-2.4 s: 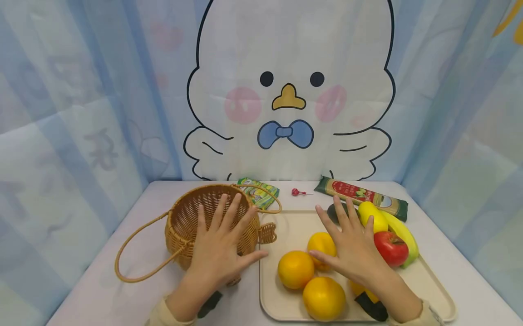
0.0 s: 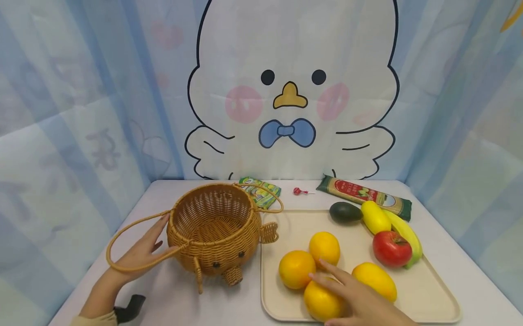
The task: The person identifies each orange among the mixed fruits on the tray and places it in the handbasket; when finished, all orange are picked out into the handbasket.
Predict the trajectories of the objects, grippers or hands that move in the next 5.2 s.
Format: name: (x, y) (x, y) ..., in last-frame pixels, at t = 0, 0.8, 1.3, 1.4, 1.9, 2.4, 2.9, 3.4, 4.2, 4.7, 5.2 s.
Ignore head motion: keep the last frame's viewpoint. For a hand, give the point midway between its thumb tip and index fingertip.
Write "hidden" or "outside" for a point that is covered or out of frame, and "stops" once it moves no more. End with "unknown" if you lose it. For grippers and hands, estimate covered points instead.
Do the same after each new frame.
large orange: (324, 300) (325, 298) (325, 299) (324, 298) (324, 299) (325, 299) (324, 298) (326, 298) (346, 256) (325, 230) (300, 204)
left hand: (177, 226) (180, 225) (180, 223) (180, 223) (180, 223) (179, 222) (179, 223) (179, 224) (181, 225) (185, 232) (186, 233)
right hand: (315, 293) (314, 296) (314, 297) (314, 297) (313, 298) (313, 298) (312, 299) (314, 298) (335, 255) (318, 229) (293, 204)

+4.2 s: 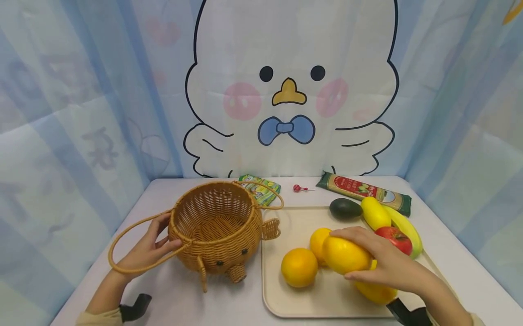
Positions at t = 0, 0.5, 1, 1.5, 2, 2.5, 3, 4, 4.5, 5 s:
large orange: (346, 254) (326, 227) (301, 202) (275, 189) (263, 187) (249, 185) (243, 184) (244, 183) (240, 179) (227, 182)
right hand: (336, 252) (319, 226) (293, 202) (267, 190) (255, 188) (241, 186) (236, 185) (237, 184) (232, 180) (221, 184)

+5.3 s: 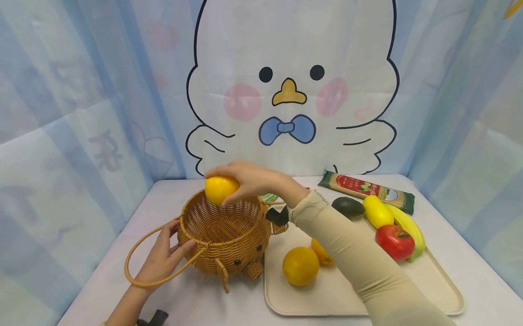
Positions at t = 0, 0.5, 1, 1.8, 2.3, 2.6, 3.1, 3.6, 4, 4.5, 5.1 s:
large orange: (222, 189) (213, 200) (208, 205) (208, 216) (211, 221) (212, 225) (212, 230) (209, 236) (208, 238) (207, 240) (215, 240)
right hand: (217, 191) (209, 202) (205, 208) (203, 220) (203, 223) (205, 226) (207, 229) (206, 237) stops

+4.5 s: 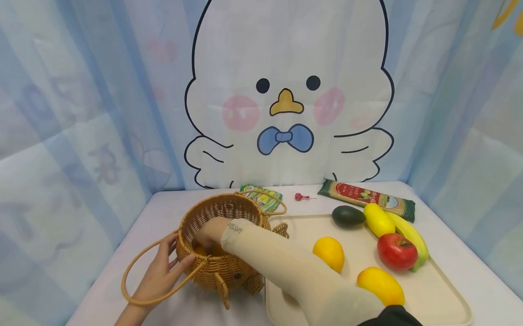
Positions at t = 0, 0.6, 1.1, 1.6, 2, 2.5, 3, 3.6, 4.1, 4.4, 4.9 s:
right hand: (205, 250) (203, 248) (200, 237) (202, 232) (202, 231) (205, 227) (209, 223) (214, 220) (217, 216) (223, 215) (230, 212)

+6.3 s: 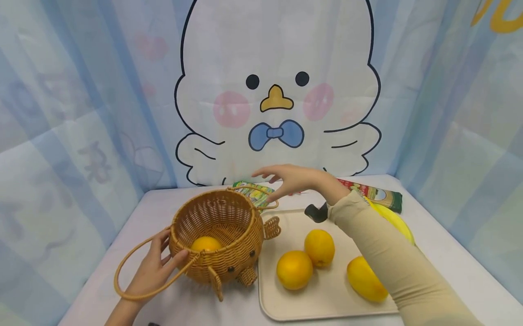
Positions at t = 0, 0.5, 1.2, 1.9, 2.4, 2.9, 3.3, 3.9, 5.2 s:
right hand: (260, 188) (274, 185) (290, 185) (300, 192) (304, 194) (309, 200) (310, 213) (308, 227) (311, 243)

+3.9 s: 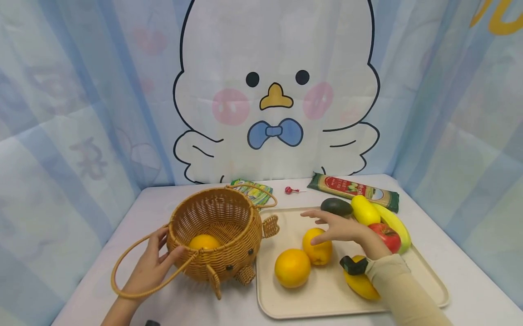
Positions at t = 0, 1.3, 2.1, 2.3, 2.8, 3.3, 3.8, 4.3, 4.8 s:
small orange: (317, 246) (317, 246) (321, 225) (321, 224) (321, 219) (319, 212) (313, 207) (307, 200) (302, 196)
right hand: (307, 226) (310, 242) (314, 220) (314, 219) (314, 214) (313, 208) (307, 204) (300, 198) (296, 193)

